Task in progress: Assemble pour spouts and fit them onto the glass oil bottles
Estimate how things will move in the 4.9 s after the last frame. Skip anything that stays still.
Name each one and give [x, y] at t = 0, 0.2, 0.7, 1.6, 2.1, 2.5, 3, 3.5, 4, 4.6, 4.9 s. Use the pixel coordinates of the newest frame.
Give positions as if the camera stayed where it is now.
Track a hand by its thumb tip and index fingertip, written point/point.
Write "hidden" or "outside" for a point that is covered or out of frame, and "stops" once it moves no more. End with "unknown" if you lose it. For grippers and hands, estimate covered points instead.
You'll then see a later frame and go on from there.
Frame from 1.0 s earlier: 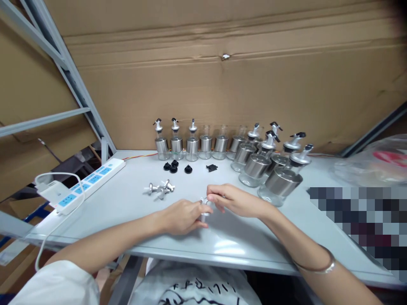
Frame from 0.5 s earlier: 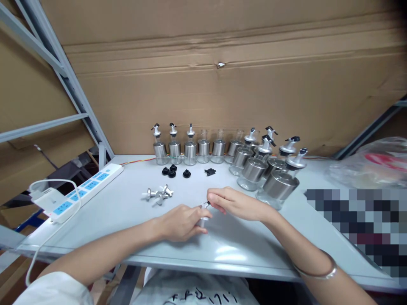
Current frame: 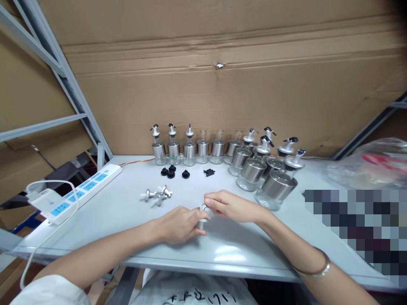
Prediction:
silver pour spout: [203, 213] [204, 213] [204, 214] [204, 214] [203, 211] [205, 190] [208, 188] [214, 186] [211, 187] [214, 184] [207, 188]
black ribbed stopper: [185, 175] [185, 175] [185, 175] [185, 175] [185, 175] [185, 175] [189, 175] [200, 178] [206, 201] [198, 186] [199, 187]
left hand: [206, 233]/[207, 220] [206, 234]/[208, 220] [205, 234]/[206, 219] [205, 232]/[207, 221] [203, 231]/[207, 219] [184, 166]/[184, 166] [189, 168]/[186, 169] [197, 175]/[195, 174] [202, 194]/[198, 200] [193, 178]/[190, 187] [191, 186]/[191, 190]
right hand: [202, 200]/[216, 213] [201, 199]/[218, 213] [200, 200]/[221, 216] [199, 205]/[216, 218] [197, 211]/[213, 218] [207, 182]/[213, 196] [209, 180]/[214, 194] [217, 176]/[218, 188] [216, 180]/[219, 186] [217, 180]/[222, 185] [210, 189]/[213, 189]

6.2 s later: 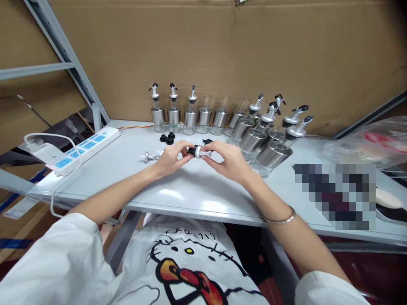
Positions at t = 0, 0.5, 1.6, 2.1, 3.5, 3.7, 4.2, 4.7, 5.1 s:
silver pour spout: [200, 152] [201, 154] [201, 159] [200, 158] [200, 154] [201, 154] [200, 159] [199, 162] [198, 162]
black ribbed stopper: [192, 151] [193, 153] [194, 159] [194, 158] [196, 155] [197, 155] [199, 157] stops
left hand: [192, 155]/[193, 150] [193, 157]/[192, 153] [196, 163]/[195, 160] [197, 159]/[193, 158] [197, 160]/[191, 158] [198, 160]/[193, 159] [199, 163]/[192, 164] [198, 165]/[193, 164] [196, 166]/[195, 168]
right hand: [204, 157]/[202, 155] [203, 157]/[203, 156] [201, 160]/[206, 159] [199, 162]/[205, 162] [201, 155]/[202, 153] [199, 161]/[198, 153] [200, 163]/[201, 154] [200, 166]/[199, 156] [201, 169]/[199, 157]

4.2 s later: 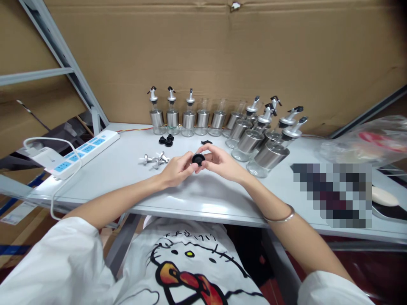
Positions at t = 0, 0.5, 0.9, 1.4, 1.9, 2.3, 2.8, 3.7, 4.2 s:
left hand: [198, 165]/[191, 166] [197, 167]/[192, 166] [195, 168]/[194, 170] [195, 170]/[195, 175] [192, 172]/[196, 177] [192, 172]/[195, 178] [192, 172]/[195, 177] [192, 172]/[194, 176] [192, 172]/[192, 175]
right hand: [198, 165]/[200, 156] [199, 168]/[197, 158] [200, 170]/[198, 159] stops

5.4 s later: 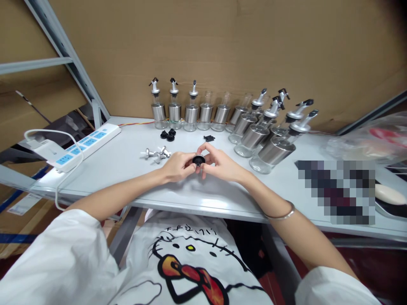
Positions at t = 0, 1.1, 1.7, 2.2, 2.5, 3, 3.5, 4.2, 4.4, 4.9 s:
silver pour spout: [198, 164] [200, 164] [201, 144] [197, 147] [195, 143] [200, 158] [202, 157] [203, 156] [202, 156] [201, 153]
black ribbed stopper: [198, 160] [200, 159] [200, 154] [198, 155] [197, 150] [199, 165] stops
black spout lever: hidden hidden hidden hidden hidden hidden [209, 152] [205, 147] [202, 148] [203, 143]
left hand: [195, 167]/[195, 171] [195, 166]/[191, 167] [198, 159]/[198, 149] [200, 161]/[198, 149] [199, 155]/[191, 146] [198, 169]/[200, 163] [198, 169]/[206, 160] [203, 170]/[208, 163] [202, 168]/[206, 163] [204, 168]/[202, 159]
right hand: [202, 169]/[200, 158] [202, 167]/[199, 157] [200, 157]/[206, 154] [203, 157]/[201, 155] [203, 152]/[201, 145] [222, 145]/[215, 140] [219, 151]/[211, 152] [209, 150]/[210, 152] [207, 151]/[212, 152] [207, 148]/[203, 144]

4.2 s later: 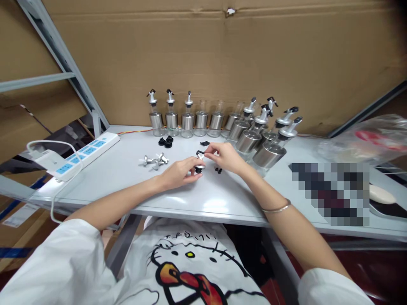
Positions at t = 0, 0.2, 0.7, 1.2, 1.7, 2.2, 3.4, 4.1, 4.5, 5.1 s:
black ribbed stopper: [198, 170] [197, 170] [198, 168] [197, 167] [196, 162] [196, 162] [196, 167] stops
left hand: [200, 175]/[204, 168] [199, 174]/[202, 169] [201, 174]/[199, 165] [200, 172]/[197, 162] [200, 168]/[199, 160] [200, 168]/[198, 158] [199, 172]/[196, 161] stops
right hand: [206, 156]/[206, 158] [203, 157]/[208, 157] [203, 154]/[199, 150] [201, 157]/[198, 152] [202, 154]/[201, 150] [201, 155]/[202, 150] [195, 164]/[203, 167] [196, 163]/[209, 169] [195, 164]/[207, 169] [195, 164]/[207, 167]

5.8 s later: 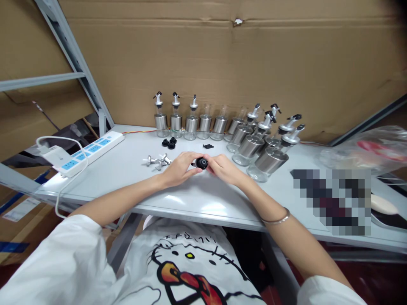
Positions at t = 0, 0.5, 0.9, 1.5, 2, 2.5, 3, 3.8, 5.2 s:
silver pour spout: [198, 163] [196, 162] [196, 161] [196, 165] [205, 157] [201, 159] [209, 147] [218, 140] [220, 152]
black spout lever: hidden hidden hidden hidden [200, 158] [200, 156] [206, 141] [218, 132] [226, 141]
glass oil bottle with steel sleeve: [205, 124] [205, 124] [205, 124] [205, 124] [205, 124] [205, 124] [205, 124] [205, 124] [208, 187]
left hand: [202, 170]/[205, 158] [201, 169]/[201, 159] [200, 165]/[196, 168] [198, 170]/[192, 171] [203, 163]/[196, 157] [196, 156]/[191, 163] [204, 110]/[205, 98] [209, 113]/[213, 104] [216, 189]/[211, 148]
right hand: [204, 155]/[214, 173] [200, 162]/[203, 167] [202, 159]/[200, 161] [196, 160]/[205, 169] [204, 146]/[214, 161] [196, 164]/[196, 158] [206, 149]/[203, 140] [215, 144]/[215, 132] [214, 181]/[219, 150]

